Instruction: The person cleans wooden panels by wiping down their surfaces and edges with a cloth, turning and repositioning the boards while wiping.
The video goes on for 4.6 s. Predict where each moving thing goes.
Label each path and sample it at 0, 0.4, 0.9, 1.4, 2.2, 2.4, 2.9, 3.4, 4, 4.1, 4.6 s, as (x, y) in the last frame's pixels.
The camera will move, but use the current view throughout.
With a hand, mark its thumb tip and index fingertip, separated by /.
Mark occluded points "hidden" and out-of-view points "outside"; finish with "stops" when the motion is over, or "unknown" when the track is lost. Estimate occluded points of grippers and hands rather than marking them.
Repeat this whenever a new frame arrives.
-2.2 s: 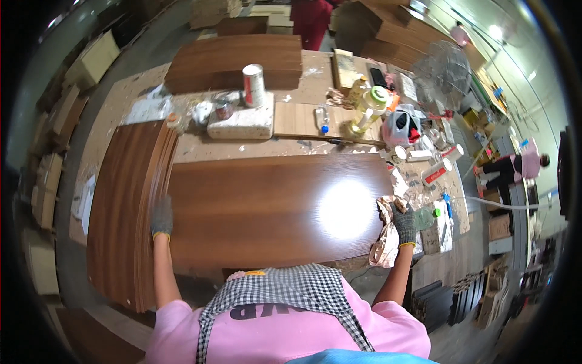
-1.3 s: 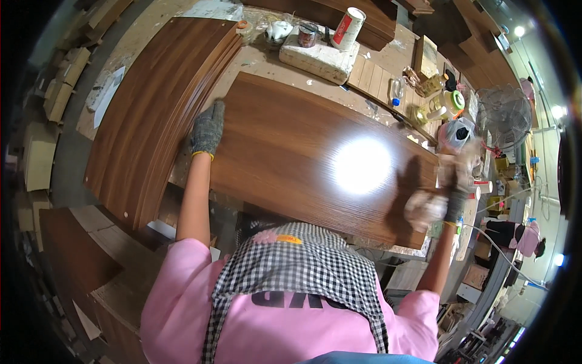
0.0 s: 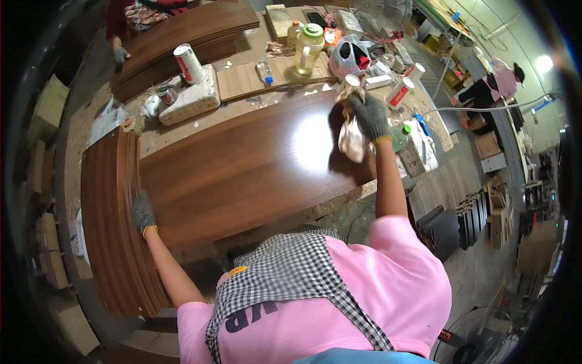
stained wiping cloth: (351, 123) (308, 125) (315, 129) (315, 127) (314, 126) (324, 133) (313, 134) (319, 124) (232, 133) (197, 148) (347, 124)
brown wooden panel: (259, 171) (248, 171) (247, 168) (251, 170) (249, 171) (246, 172) (232, 173) (233, 176) (251, 168) (254, 165) (253, 170)
left hand: (141, 192)/(143, 192) (141, 187)/(141, 192) (146, 183)/(151, 189) (146, 181)/(151, 184) (145, 188)/(149, 194) (151, 190)/(147, 193) (89, 313)/(74, 298) (161, 203)/(148, 201) (157, 196)/(145, 193) (155, 200)/(143, 199) (153, 200)/(143, 200)
right hand: (350, 101)/(353, 101) (316, 167)/(312, 144) (313, 168)/(314, 146) (320, 157)/(327, 137) (318, 161)/(319, 137) (317, 160)/(325, 146) (312, 144)/(321, 136) (336, 91)/(326, 90) (218, 155)/(220, 140) (207, 172)/(200, 156) (340, 88)/(346, 90)

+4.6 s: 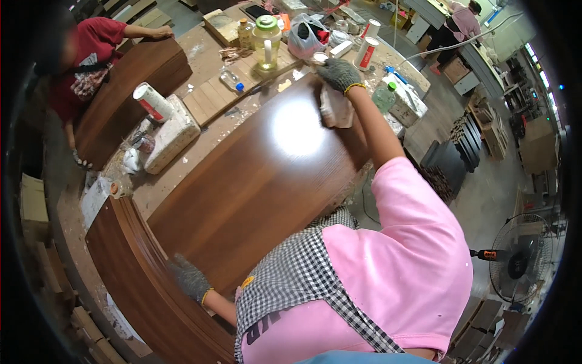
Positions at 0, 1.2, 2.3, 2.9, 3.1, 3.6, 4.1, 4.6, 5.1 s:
stained wiping cloth: (334, 102) (237, 158) (231, 173) (330, 102) (329, 103) (330, 105) (331, 96) (314, 110) (321, 100)
brown wooden panel: (264, 182) (254, 189) (256, 183) (259, 181) stops
left hand: (177, 255)/(166, 260) (176, 251)/(174, 250) (170, 250)/(157, 246) (178, 246)/(168, 254) stops
right hand: (315, 70)/(321, 70) (219, 170)/(215, 136) (258, 181)/(246, 168) (334, 92)/(338, 79) (331, 94)/(336, 82) (331, 89)/(339, 79) (339, 86)/(343, 70) (304, 95)/(309, 77) (315, 85)/(323, 74)

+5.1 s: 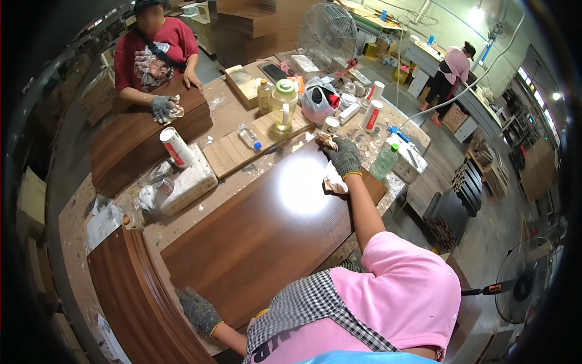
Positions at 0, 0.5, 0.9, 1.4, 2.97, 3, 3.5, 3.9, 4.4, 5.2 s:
stained wiping cloth: (331, 164) (300, 165) (298, 160) (303, 167) (282, 187) (294, 177) (319, 153) (212, 237) (267, 216) (290, 207)
brown wooden panel: (271, 232) (270, 232) (269, 234) (265, 235) (272, 234) (271, 233) (267, 245) (266, 241) (270, 235) (273, 230)
left hand: (187, 290)/(177, 291) (187, 288)/(179, 290) (189, 288)/(176, 289) (191, 287)/(178, 288) (184, 288)/(180, 291) (184, 288)/(180, 291) (186, 292)/(180, 291) (184, 292)/(179, 291) (176, 292)/(165, 290) (180, 274)/(172, 280)
right hand: (326, 150)/(333, 139) (300, 171)/(298, 157) (299, 176)/(297, 162) (302, 171)/(302, 158) (269, 197)/(263, 182) (279, 178)/(275, 164) (307, 137)/(310, 124) (200, 241)/(190, 213) (273, 222)/(262, 202) (290, 205)/(289, 186)

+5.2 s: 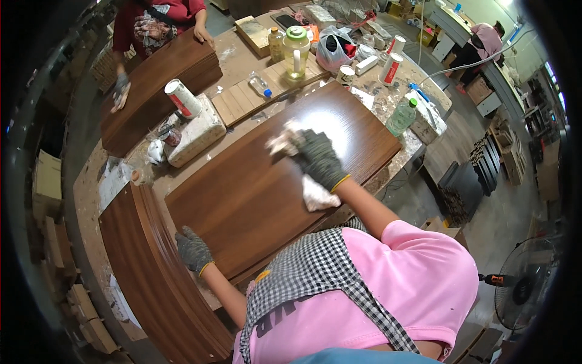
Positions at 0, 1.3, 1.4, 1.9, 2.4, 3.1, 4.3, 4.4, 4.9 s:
stained wiping cloth: (296, 157) (338, 103) (334, 98) (305, 141) (303, 144) (308, 137) (213, 178) (191, 213) (350, 155)
brown wooden panel: (280, 180) (282, 178) (280, 179) (276, 181) (273, 184) stops
right hand: (296, 154)/(295, 134) (342, 95)/(340, 81) (338, 96)/(334, 80) (293, 139)/(297, 125) (295, 140)/(299, 125) (295, 113)/(296, 105) (208, 189)/(197, 163) (195, 224)/(177, 206) (353, 148)/(350, 128)

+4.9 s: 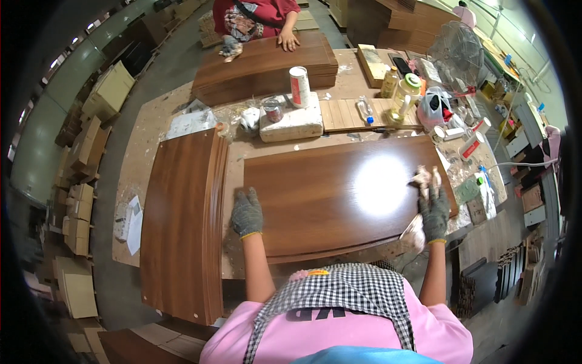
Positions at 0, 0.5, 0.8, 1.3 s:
stained wiping cloth: (421, 202) (441, 195) (445, 185) (428, 175)
left hand: (251, 190)/(241, 194) (251, 189)/(242, 193) (248, 191)/(241, 192) (239, 199)/(238, 190)
right hand: (426, 197)/(431, 179) (446, 185)/(453, 181) (458, 170)/(463, 170) (430, 162)/(436, 150)

